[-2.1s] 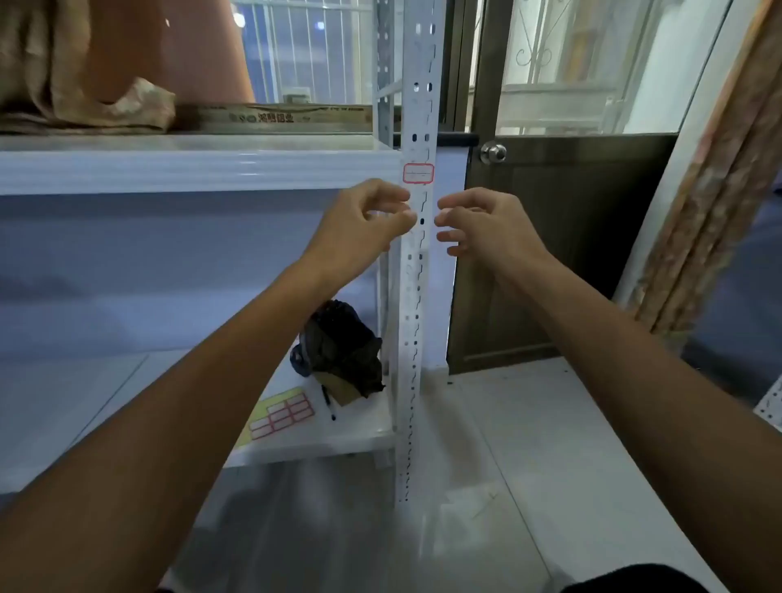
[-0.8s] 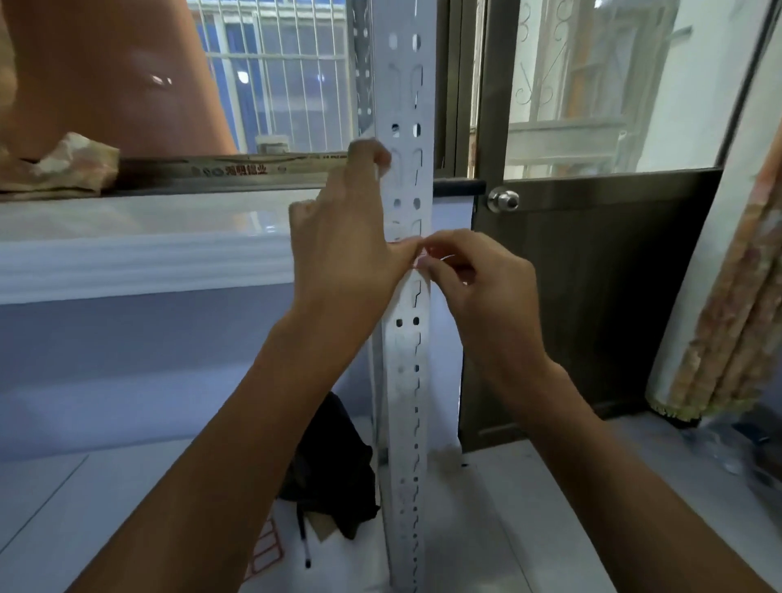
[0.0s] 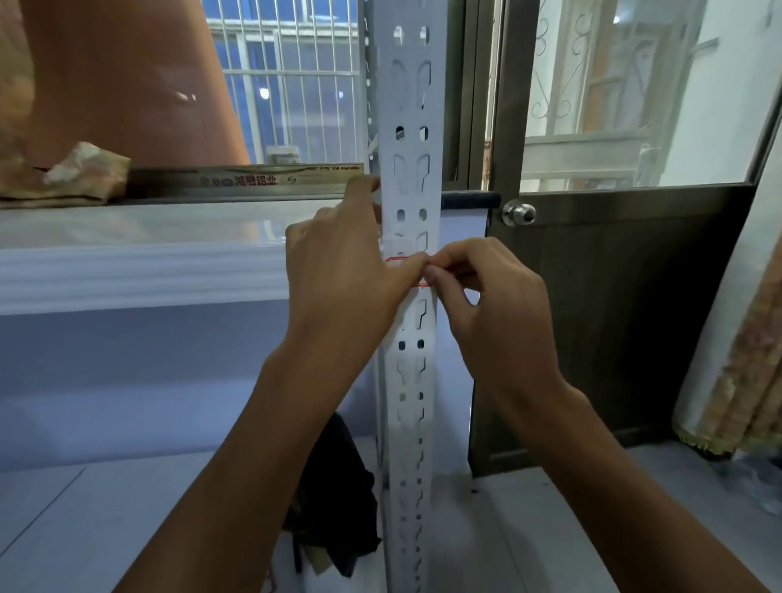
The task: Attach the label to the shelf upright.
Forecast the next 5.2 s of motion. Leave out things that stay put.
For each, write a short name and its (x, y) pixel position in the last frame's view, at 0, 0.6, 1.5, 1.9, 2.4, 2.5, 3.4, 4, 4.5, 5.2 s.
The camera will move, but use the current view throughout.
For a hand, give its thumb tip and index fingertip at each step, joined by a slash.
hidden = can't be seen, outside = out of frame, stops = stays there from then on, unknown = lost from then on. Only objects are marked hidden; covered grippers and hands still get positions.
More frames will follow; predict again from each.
left hand: (432, 250)/(386, 185) (434, 253)/(394, 189) (418, 271)/(418, 257) (416, 270)/(418, 259) (413, 277)/(418, 259) (413, 280)/(416, 257) (418, 274)/(418, 259) (415, 276)/(417, 259) stops
right hand: (432, 268)/(434, 265) (441, 268)/(439, 263) (432, 266)/(438, 273) (436, 261)/(438, 271) (432, 295)/(437, 295) (436, 287)/(438, 281) (442, 275)/(434, 268) (433, 284)/(433, 270) (442, 275)/(445, 265) (504, 264)/(504, 268)

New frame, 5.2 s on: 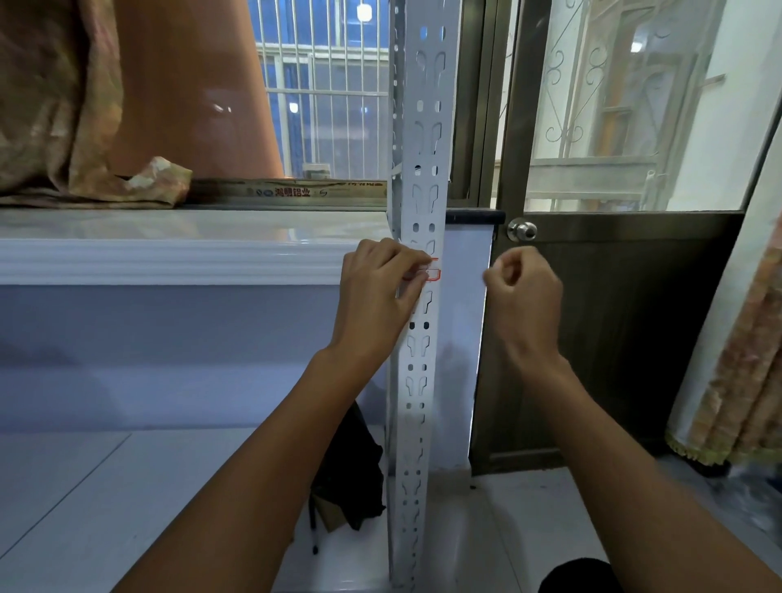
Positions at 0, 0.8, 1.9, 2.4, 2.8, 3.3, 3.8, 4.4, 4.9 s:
left hand: (421, 273)/(424, 262) (414, 274)/(414, 263) (411, 274)/(415, 267) (411, 275)/(411, 265) (412, 276)/(412, 268) (413, 276)/(413, 262) (422, 268)/(419, 249) (419, 273)/(418, 253) (420, 274)/(414, 248)
right hand: (493, 268)/(493, 271) (431, 267)/(429, 260) (426, 261)/(429, 261) (493, 255)/(490, 257) (483, 291)/(462, 279) (447, 271)/(441, 252) (436, 273)/(434, 273) (438, 271)/(438, 271) (435, 279)/(438, 272)

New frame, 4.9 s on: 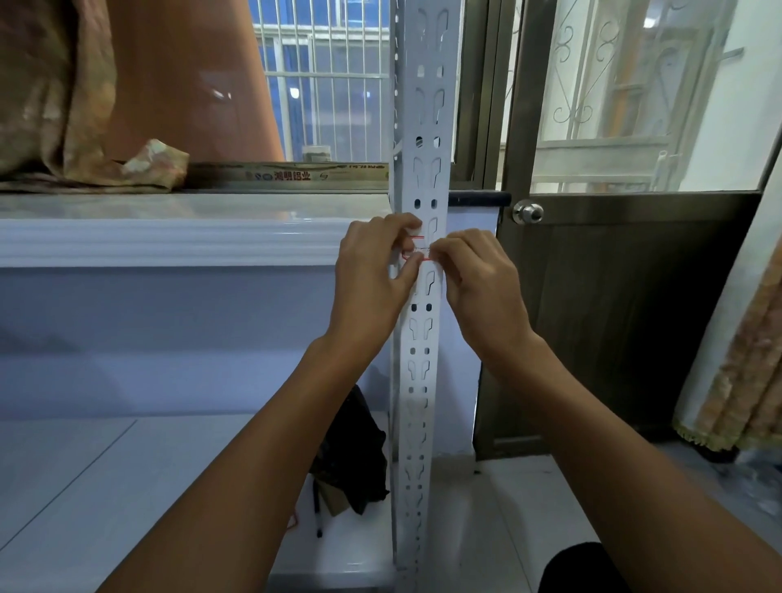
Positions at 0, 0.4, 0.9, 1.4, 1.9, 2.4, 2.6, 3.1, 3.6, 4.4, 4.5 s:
left hand: (421, 253)/(415, 225) (419, 255)/(417, 237) (417, 254)/(417, 244) (417, 275)/(429, 251) (423, 265)/(427, 251) (426, 264)/(430, 249) (426, 265)/(432, 250) (427, 264)/(425, 252) stops
right hand: (437, 258)/(441, 251) (429, 249)/(436, 248) (441, 259)/(443, 248) (444, 257)/(439, 253) (441, 259)/(441, 250) (443, 265)/(437, 252) (447, 275)/(434, 255) (443, 263)/(440, 251) (443, 266)/(445, 267) (442, 260)/(441, 252) (440, 259)/(440, 250)

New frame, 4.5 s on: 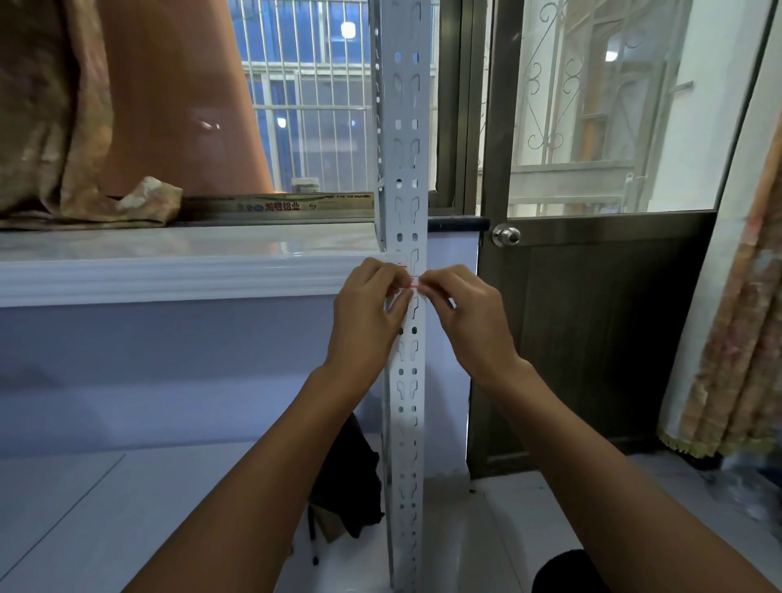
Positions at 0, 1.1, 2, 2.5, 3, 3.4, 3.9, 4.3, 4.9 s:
right hand: (422, 286)/(422, 278) (421, 285)/(424, 277) (422, 287)/(430, 272) (420, 281)/(425, 284) (418, 281)/(427, 280) (429, 295)/(432, 277) (424, 280)/(427, 288) (418, 285)/(426, 287) (440, 293)/(442, 296)

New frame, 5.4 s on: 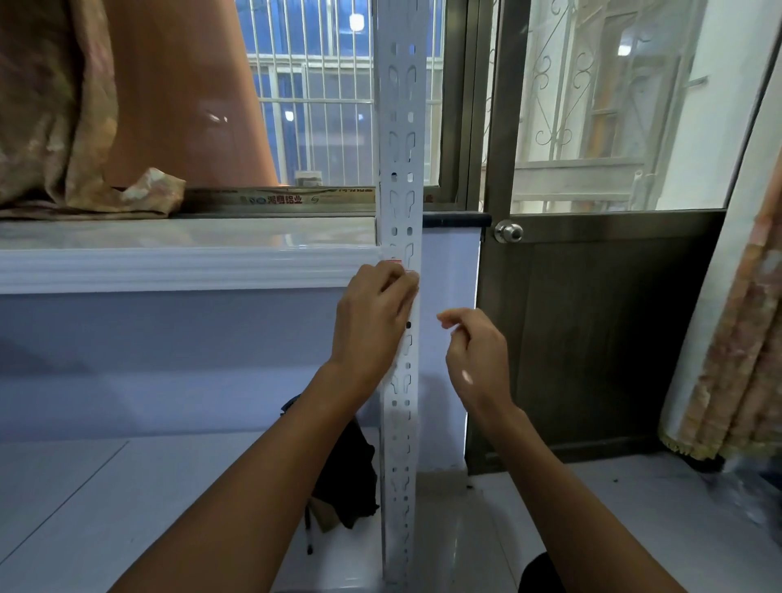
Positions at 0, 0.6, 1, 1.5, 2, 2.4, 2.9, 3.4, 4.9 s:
left hand: (408, 286)/(409, 284) (398, 286)/(404, 291) (404, 282)/(404, 277) (407, 279)/(398, 269) (410, 286)/(400, 281) (404, 281)/(399, 273) (406, 286)/(399, 278) (405, 283)/(401, 286) (395, 272)/(394, 264)
right hand: (463, 328)/(443, 315) (450, 381)/(438, 381) (436, 292)/(434, 273) (431, 267)/(414, 262) (428, 268)/(415, 270) (430, 269)/(415, 264) (431, 268)/(415, 274) (431, 274)/(414, 281) (411, 283)/(408, 258)

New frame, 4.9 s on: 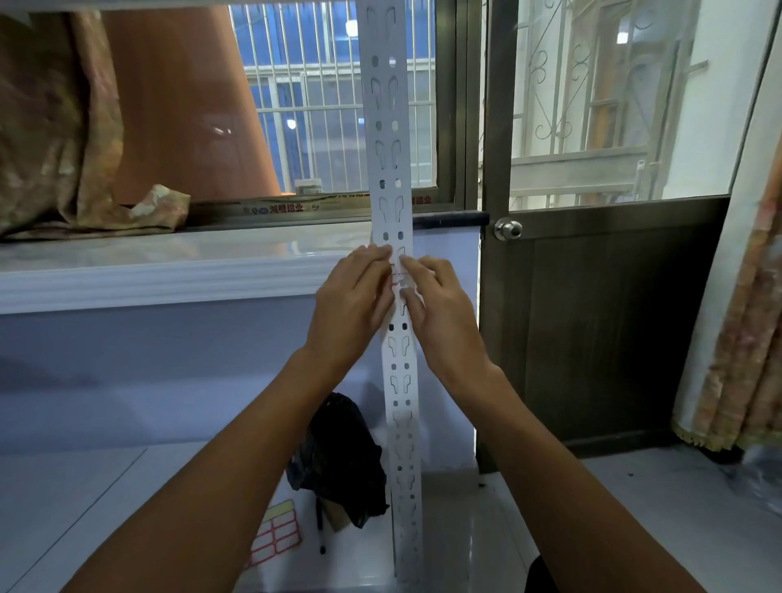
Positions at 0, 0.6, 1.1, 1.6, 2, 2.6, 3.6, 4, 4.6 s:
left hand: (387, 275)/(387, 268) (378, 285)/(385, 271) (374, 300)/(388, 279) (374, 298)/(387, 278) (373, 301)/(389, 276) (366, 305)/(391, 281) (378, 292)/(381, 288) (379, 294)/(379, 283) (381, 291)/(377, 293)
right hand: (404, 285)/(400, 261) (414, 290)/(407, 277) (440, 251)/(438, 251) (411, 288)/(405, 272) (414, 286)/(407, 275) (431, 252)/(431, 253) (402, 305)/(400, 284) (430, 262)/(430, 258) (432, 294)/(411, 273)

